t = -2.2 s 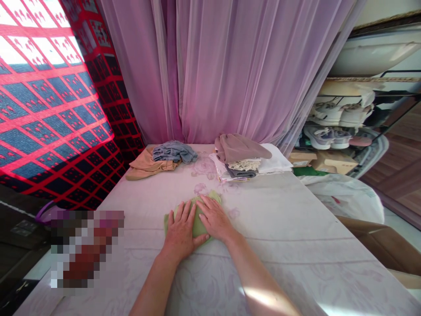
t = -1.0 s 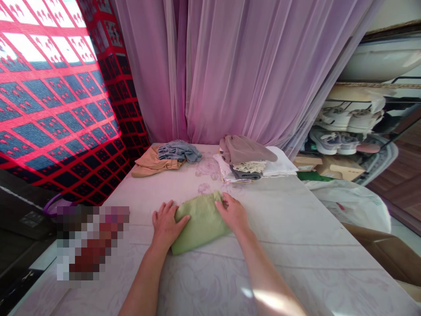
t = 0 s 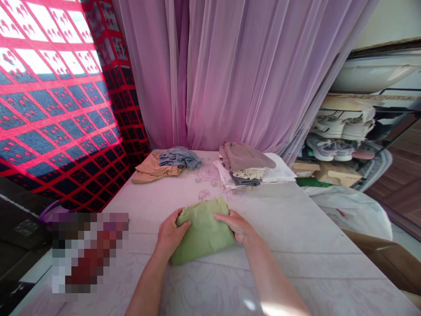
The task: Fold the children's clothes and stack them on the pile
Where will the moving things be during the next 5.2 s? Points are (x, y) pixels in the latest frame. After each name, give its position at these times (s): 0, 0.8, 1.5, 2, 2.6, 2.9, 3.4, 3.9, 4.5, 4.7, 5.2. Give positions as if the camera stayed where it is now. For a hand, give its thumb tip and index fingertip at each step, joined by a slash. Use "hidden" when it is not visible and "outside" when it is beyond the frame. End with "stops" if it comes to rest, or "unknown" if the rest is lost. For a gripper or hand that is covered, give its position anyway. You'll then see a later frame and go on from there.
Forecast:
folded light green garment: (203, 230) (226, 133) (247, 147) (246, 151) stops
light blue denim shorts: (180, 158) (180, 158) (180, 158) (180, 158) (180, 158) (180, 158) (180, 158) (180, 159) (194, 197) (198, 198) (193, 192)
left hand: (186, 222)/(185, 209) (179, 214)/(178, 207) (178, 215)/(181, 209) (179, 215)/(182, 209) (180, 216)/(182, 209) (178, 213)/(179, 208) (167, 208)/(167, 205) (167, 209)/(168, 206) (169, 208)/(168, 204) (172, 210)/(171, 204) (169, 208)/(168, 203)
right hand: (213, 216)/(210, 213) (239, 128)/(240, 125) (247, 150)/(250, 145) (254, 156)/(247, 157) (259, 164)/(250, 167) (236, 171)/(234, 174) (196, 183)/(192, 180) (188, 170)/(188, 167) (214, 223)/(212, 233) (218, 211)/(218, 211) (189, 205)/(193, 186)

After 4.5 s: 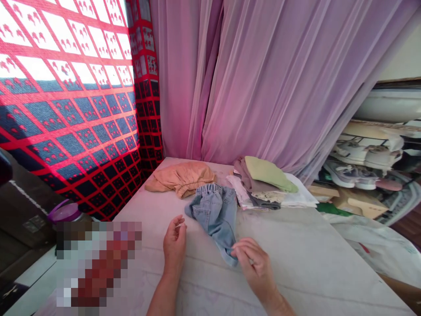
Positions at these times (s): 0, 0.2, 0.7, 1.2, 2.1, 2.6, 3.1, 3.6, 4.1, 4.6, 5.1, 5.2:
light blue denim shorts: (214, 214) (216, 215) (211, 208) (206, 239) (222, 241) (274, 277) (259, 288) (216, 274) (222, 275) (220, 269) (224, 270) (224, 265)
right hand: (237, 248)/(234, 259) (239, 233)/(237, 232) (205, 221)/(209, 200) (216, 237)/(205, 232) (226, 231)/(219, 215) (315, 216)/(297, 192) (282, 212)/(268, 202) (250, 238)/(252, 230) (268, 254)/(265, 237) (305, 280)/(286, 252) outside/(285, 295) outside

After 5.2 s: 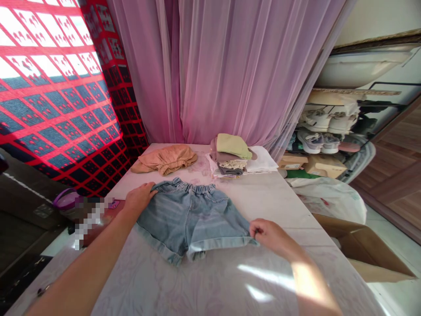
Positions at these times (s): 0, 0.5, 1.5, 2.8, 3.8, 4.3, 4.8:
light blue denim shorts: (190, 218) (192, 224) (194, 173) (192, 223) stops
left hand: (157, 193)/(155, 189) (171, 183)/(174, 177) (157, 147)/(158, 142) (152, 200)/(147, 197) (174, 260)/(174, 245) (162, 260)/(174, 255) (170, 267)/(176, 262)
right hand: (259, 240)/(248, 241) (218, 188)/(215, 182) (243, 140)/(240, 130) (229, 215)/(234, 206) (236, 223)/(238, 213) (242, 255)/(238, 219) (242, 255)/(235, 224)

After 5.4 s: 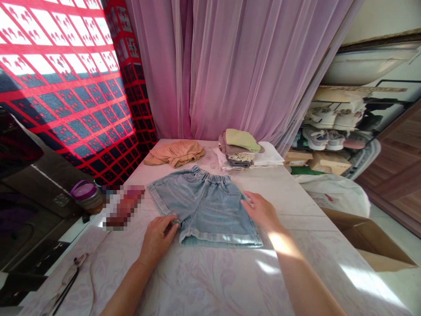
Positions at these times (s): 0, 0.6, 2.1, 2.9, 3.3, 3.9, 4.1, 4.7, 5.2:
light blue denim shorts: (201, 205) (203, 205) (182, 195) (190, 193) (193, 195) (198, 198) (200, 192) (196, 192) (196, 191)
left hand: (177, 226)/(177, 220) (183, 235)/(183, 226) (156, 176)/(159, 178) (168, 173)/(167, 173) (193, 175)/(193, 178) (188, 197)/(189, 200) (182, 178)/(186, 182) (193, 222)/(188, 218) (188, 199)/(189, 200)
right hand: (242, 200)/(243, 193) (227, 186)/(231, 190) (197, 163)/(195, 165) (220, 176)/(223, 175) (199, 188)/(201, 181) (210, 180)/(212, 175) (205, 187)/(205, 192) (198, 191)/(198, 196) (198, 192)/(197, 195)

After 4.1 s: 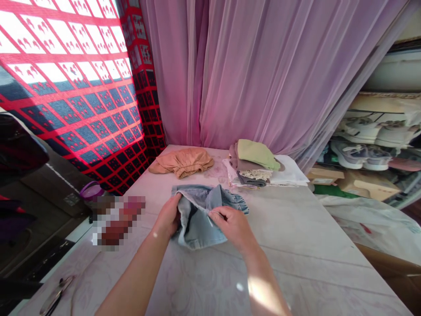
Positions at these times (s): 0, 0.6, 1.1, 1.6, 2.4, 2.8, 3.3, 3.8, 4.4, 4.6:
light blue denim shorts: (204, 215) (199, 214) (199, 213) (200, 211) (201, 211) (201, 211) (206, 206) (209, 206) stops
left hand: (185, 195)/(189, 199) (193, 251)/(188, 246) (189, 222)/(190, 222) (192, 219)/(195, 215) (197, 230)/(200, 222) (176, 232)/(174, 232) (200, 209)/(204, 205) (205, 218)/(214, 214) (180, 197)/(178, 191) (180, 186)/(181, 189)
right hand: (210, 212)/(209, 216) (201, 215)/(201, 219) (201, 215)/(200, 218) (197, 220)/(191, 222) (206, 212)/(208, 222) (201, 213)/(205, 223) (206, 207)/(212, 219) (207, 209)/(215, 219) (222, 205)/(228, 216) (227, 201)/(232, 213)

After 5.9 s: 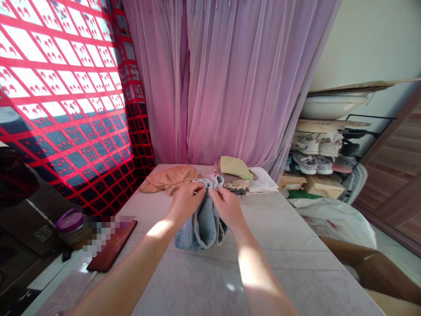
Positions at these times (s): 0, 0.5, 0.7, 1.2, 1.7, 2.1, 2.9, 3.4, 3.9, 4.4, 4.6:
light blue denim shorts: (205, 218) (204, 219) (201, 218) (201, 222) (212, 188) (213, 201) (215, 208) (211, 220) (211, 225) (209, 168) (206, 197)
left hand: (205, 189)/(208, 191) (202, 201)/(204, 189) (196, 195)/(204, 186) (188, 203)/(197, 188) (186, 204)/(185, 184) (190, 203)/(193, 195) (186, 207)/(187, 209) (187, 204)/(185, 206) (185, 202)/(185, 201) (174, 152)/(173, 148) unknown
right hand: (211, 188)/(218, 202) (216, 197)/(209, 201) (214, 190)/(206, 182) (205, 192)/(204, 191) (215, 162)/(212, 162) (219, 166)/(215, 166) (234, 179)/(223, 171) (240, 201)/(239, 197) (242, 215)/(234, 209) (247, 154)/(240, 152) (244, 169)/(238, 171)

